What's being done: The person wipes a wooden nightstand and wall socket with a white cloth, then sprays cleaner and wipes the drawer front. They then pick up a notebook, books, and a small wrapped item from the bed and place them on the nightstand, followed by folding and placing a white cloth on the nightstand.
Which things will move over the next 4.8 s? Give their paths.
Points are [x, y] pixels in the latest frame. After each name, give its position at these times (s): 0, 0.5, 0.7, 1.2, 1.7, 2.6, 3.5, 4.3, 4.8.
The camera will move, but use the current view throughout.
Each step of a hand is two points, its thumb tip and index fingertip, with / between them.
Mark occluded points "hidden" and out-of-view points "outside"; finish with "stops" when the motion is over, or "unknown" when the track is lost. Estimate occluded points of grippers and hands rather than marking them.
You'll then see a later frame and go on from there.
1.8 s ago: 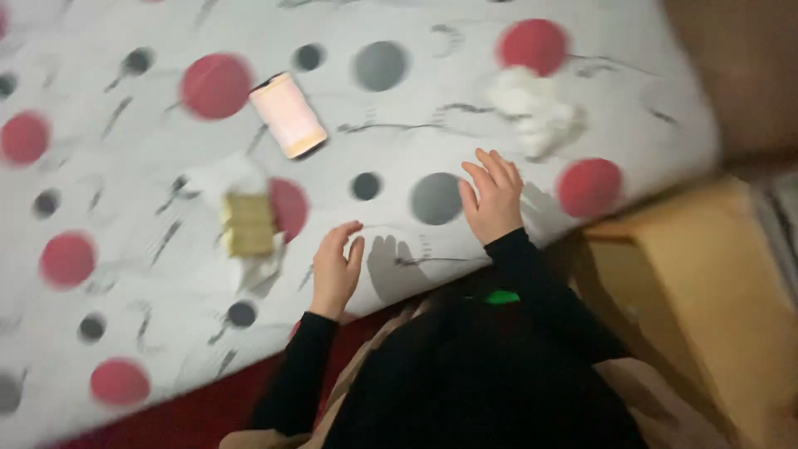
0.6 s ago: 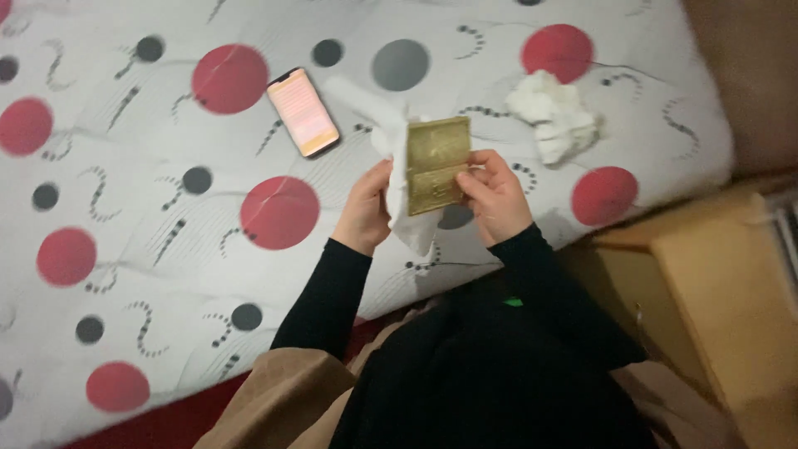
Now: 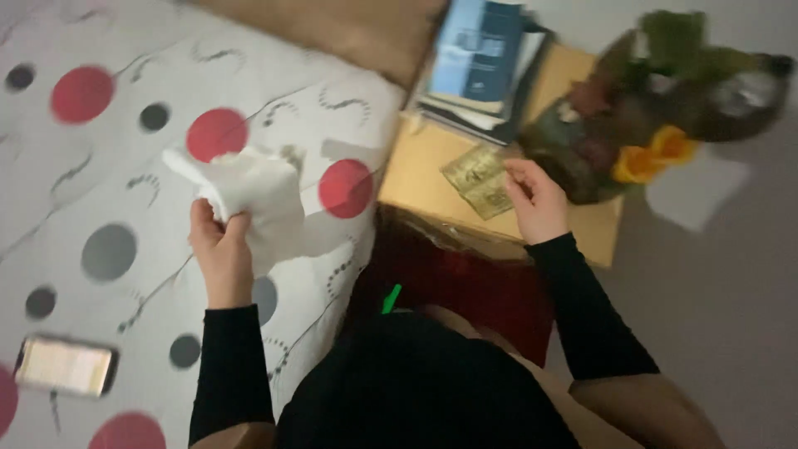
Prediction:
small golden book-shaped ornament: [481, 180] [539, 188] [550, 190] [553, 177] stops
white cloth with scalloped edge: [253, 200] [332, 205] [326, 221] [342, 227] [348, 229] [378, 167] [378, 127] [428, 76] [488, 179]
left hand: [239, 218]/[223, 204] [313, 205]/[302, 195] [310, 221]/[300, 212] [327, 234]/[318, 225] [333, 229]/[328, 225] [255, 138]/[276, 147] [157, 90]/[181, 75] [386, 80]/[386, 82] [436, 132]/[452, 105]
right hand: [505, 184]/[506, 164] [554, 198]/[561, 179] [558, 212]/[580, 197] [563, 200]/[582, 203] [555, 208]/[582, 216] [468, 140]/[481, 134] [510, 64]/[510, 61] [482, 87]/[491, 102] [555, 92]/[537, 87]

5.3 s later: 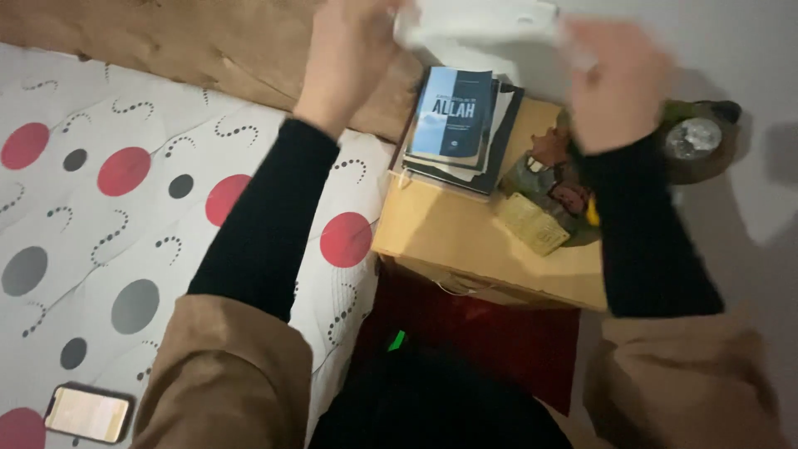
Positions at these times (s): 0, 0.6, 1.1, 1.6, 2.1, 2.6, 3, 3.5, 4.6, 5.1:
white cloth with scalloped edge: [480, 31] [447, 137] [443, 140] [456, 125] [447, 121] [461, 134] stops
crumpled off-white cleaning rag: [270, 228] [270, 228] [270, 228] [270, 228] [270, 228] [270, 228] [245, 224] [308, 250] [443, 339] [403, 305]
green spray bottle: [397, 342] [397, 342] [397, 342] [397, 342] [397, 342] [397, 342] [397, 342] [397, 342] [418, 328] [358, 295]
right hand: [565, 51]/[566, 33] [454, 204]/[459, 183] [481, 124]/[486, 109] [487, 113]/[493, 87] [465, 108]/[490, 89] [362, 272]/[357, 253] [271, 244]/[261, 222] [345, 251]/[333, 226] [429, 320]/[437, 305] [393, 275]/[394, 252]

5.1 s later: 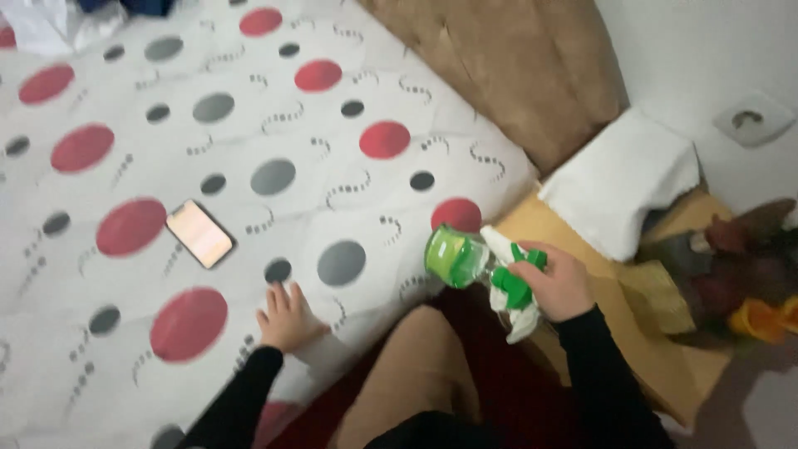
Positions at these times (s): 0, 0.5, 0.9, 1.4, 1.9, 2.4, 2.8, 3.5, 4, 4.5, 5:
crumpled off-white cleaning rag: [515, 293] [449, 255] [505, 239] outside hidden hidden hidden hidden hidden hidden outside
green spray bottle: [474, 264] [409, 220] [433, 178] outside hidden hidden hidden hidden hidden hidden hidden
left hand: [332, 325]/[293, 286] [320, 317]/[289, 289] [291, 291]/[291, 287] outside unknown
right hand: [509, 267]/[515, 250] [439, 227]/[447, 216] [473, 196]/[485, 190] [409, 409]/[452, 292] unknown

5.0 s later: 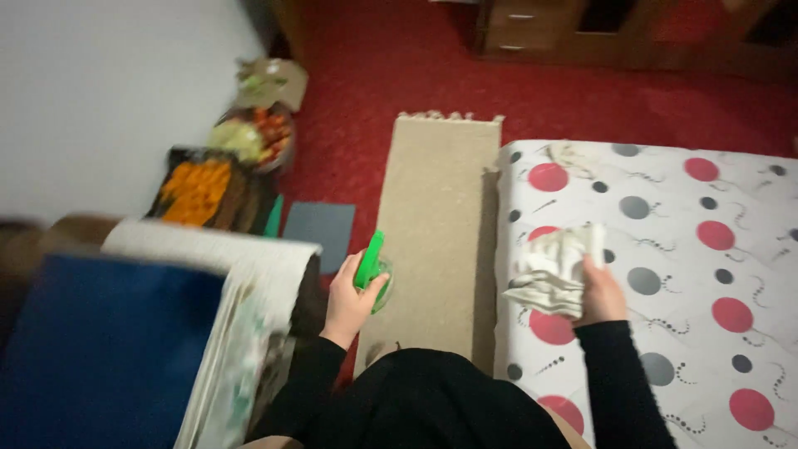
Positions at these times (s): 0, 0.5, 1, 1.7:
crumpled off-white cleaning rag: [555, 272] [530, 136] [579, 79] [658, 122]
green spray bottle: [374, 271] [484, 102] [575, 69] [668, 112]
left hand: [389, 277]/[373, 254] [484, 114]/[488, 96] [568, 77]/[586, 75] [598, 23]/[607, 24]
right hand: [576, 271]/[589, 254] [544, 113]/[554, 125] [589, 50]/[595, 73] [674, 114]/[676, 129]

